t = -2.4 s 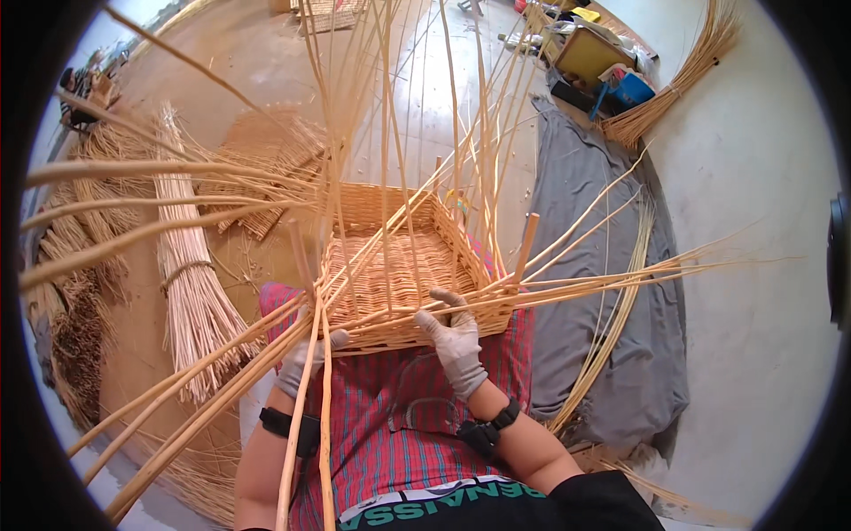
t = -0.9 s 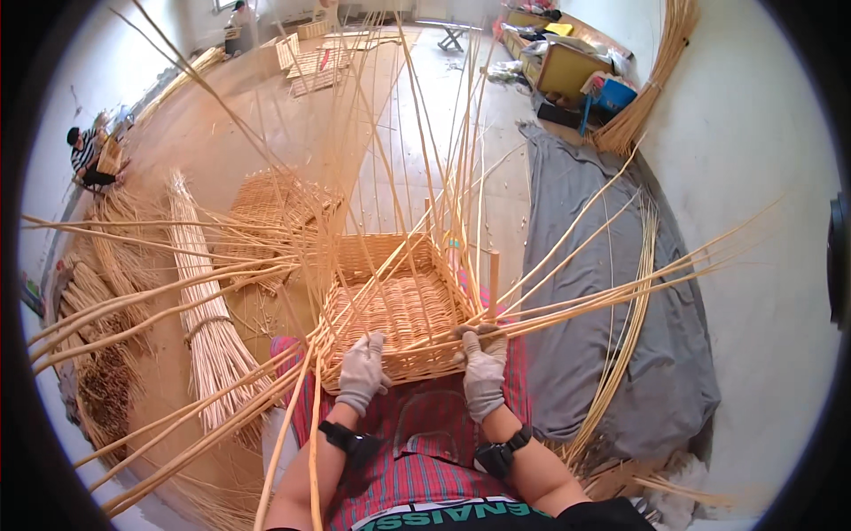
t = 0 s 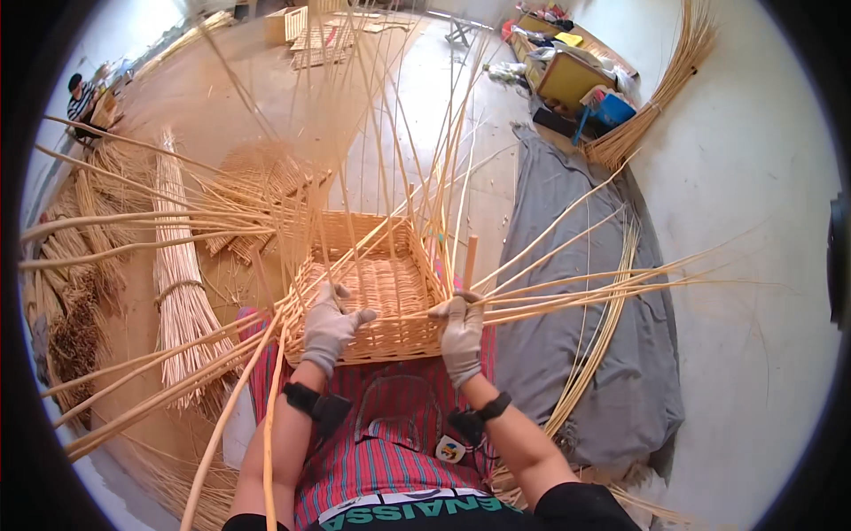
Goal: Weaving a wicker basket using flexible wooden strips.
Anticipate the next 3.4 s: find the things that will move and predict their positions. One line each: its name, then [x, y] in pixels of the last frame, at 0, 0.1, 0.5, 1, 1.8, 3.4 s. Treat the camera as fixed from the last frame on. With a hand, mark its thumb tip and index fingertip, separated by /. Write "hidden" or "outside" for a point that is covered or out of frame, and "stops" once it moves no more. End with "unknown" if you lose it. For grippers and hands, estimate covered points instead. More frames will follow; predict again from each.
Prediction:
left hand: [365, 314]/[342, 302] [367, 313]/[338, 297] [411, 322]/[405, 324] [404, 309]/[401, 316] [290, 375]/[273, 341] [321, 320]/[331, 336]
right hand: [449, 305]/[449, 301] [449, 308]/[449, 303] [474, 296]/[483, 289] [485, 321]/[474, 324] [298, 261]/[335, 272] [420, 301]/[431, 294]

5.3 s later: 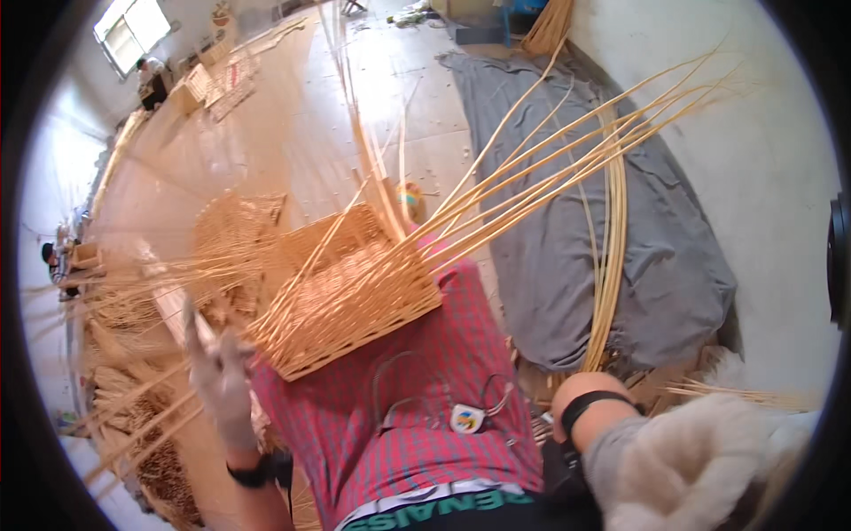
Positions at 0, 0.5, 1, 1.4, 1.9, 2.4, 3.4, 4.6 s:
unfinished wicker basket: [343, 292] [327, 273] [324, 273] [325, 261] [323, 263] [302, 267] [346, 227] [413, 234]
left hand: [229, 335]/[187, 303] [223, 249]/[208, 213] [248, 325]/[244, 307] [283, 347]/[261, 330] [307, 329]/[270, 316] [282, 330]/[258, 316] [244, 296]/[243, 281] [282, 204]/[292, 205]

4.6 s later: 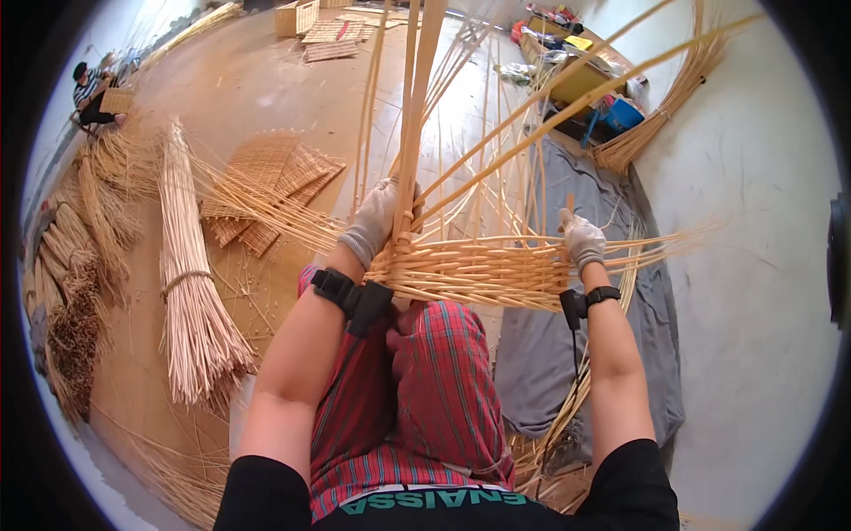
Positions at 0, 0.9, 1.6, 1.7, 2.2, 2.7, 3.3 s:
unfinished wicker basket: [468, 269] [459, 256] [438, 244] [413, 249] [430, 257] [420, 262] [414, 270]
left hand: [408, 184]/[415, 191] [361, 158]/[379, 176] [356, 175]/[358, 168] [304, 203]/[307, 189] [319, 203]/[331, 191] [323, 298]/[305, 268] [299, 307]/[292, 303]
right hand: [561, 211]/[562, 227] [564, 213]/[564, 229] [524, 209]/[525, 217] [492, 208]/[496, 212] [508, 226]/[517, 230] [514, 379]/[513, 376] [483, 304]/[497, 291]

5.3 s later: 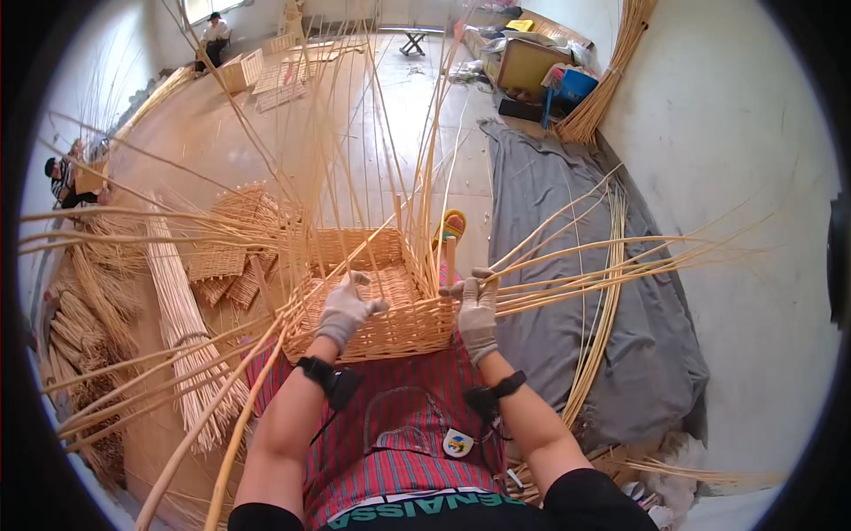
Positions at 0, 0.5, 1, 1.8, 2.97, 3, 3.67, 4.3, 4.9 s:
small white tape measure: [457, 443] [457, 443] [457, 443] [397, 395] [366, 248] [367, 249] [363, 254] [454, 434] [418, 388]
left hand: [393, 306]/[378, 291] [390, 296]/[371, 285] [432, 291]/[424, 304] [357, 409]/[367, 402] [254, 263]/[254, 253] [254, 263]/[254, 253] [256, 268]/[255, 257] [351, 371]/[348, 357] [467, 319]/[448, 265]
right hand: [476, 284]/[479, 278] [472, 296]/[477, 286] [445, 223]/[454, 216] [413, 408]/[410, 385] [453, 238]/[462, 237] [458, 238]/[466, 237] [465, 242]/[457, 235] [435, 398]/[422, 371] [508, 269]/[504, 264]

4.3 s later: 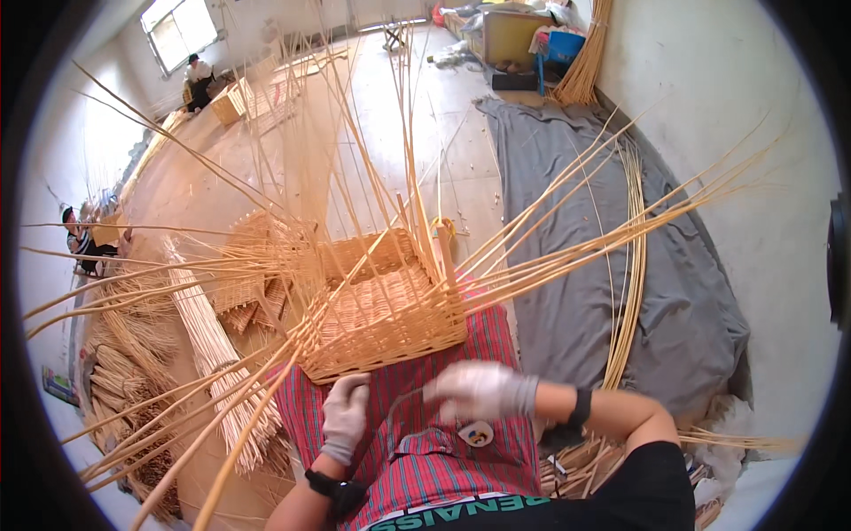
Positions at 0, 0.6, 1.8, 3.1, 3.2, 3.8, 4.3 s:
small white tape measure: [476, 433] [434, 391] stops
left hand: [363, 384]/[358, 371] [472, 313]/[439, 262] [343, 257]/[356, 268] [291, 403]/[274, 393] [282, 380]/[269, 371] [296, 366]/[281, 346] [268, 347]/[277, 345]
right hand: [446, 401]/[430, 376] [509, 252]/[507, 246] [420, 291]/[446, 271] [265, 461]/[264, 439] [270, 428]/[274, 413] [283, 469]/[287, 449] [294, 444]/[303, 437]

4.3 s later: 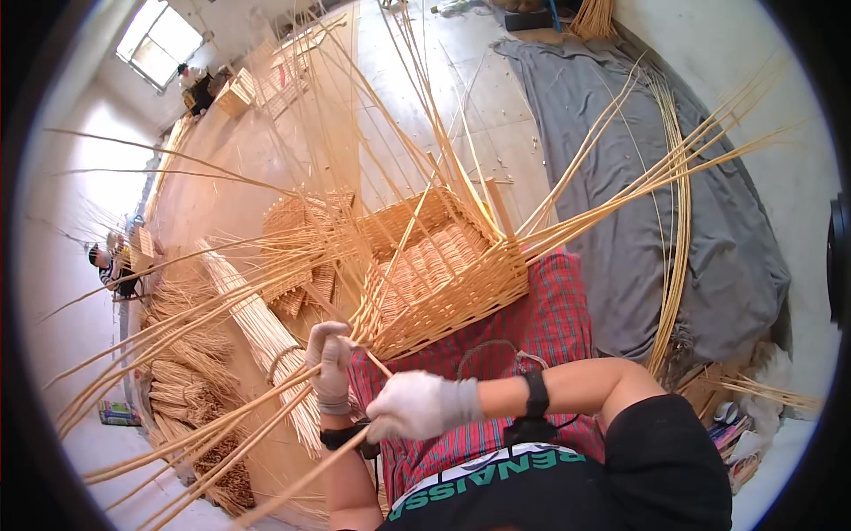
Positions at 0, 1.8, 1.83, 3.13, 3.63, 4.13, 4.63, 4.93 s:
left hand: [335, 335]/[344, 331] [393, 319]/[371, 320] [390, 326]/[367, 325] [426, 282]/[432, 293] [431, 278]/[419, 294] [469, 271]/[471, 276] [467, 270]/[460, 260] [447, 302]/[434, 270]
right hand: [377, 430]/[383, 420] [345, 256]/[335, 208] [349, 269]/[343, 214] [385, 214]/[365, 178] [501, 257]/[496, 262] [501, 220]/[504, 202] [555, 214]/[552, 204] [455, 270]/[459, 244]

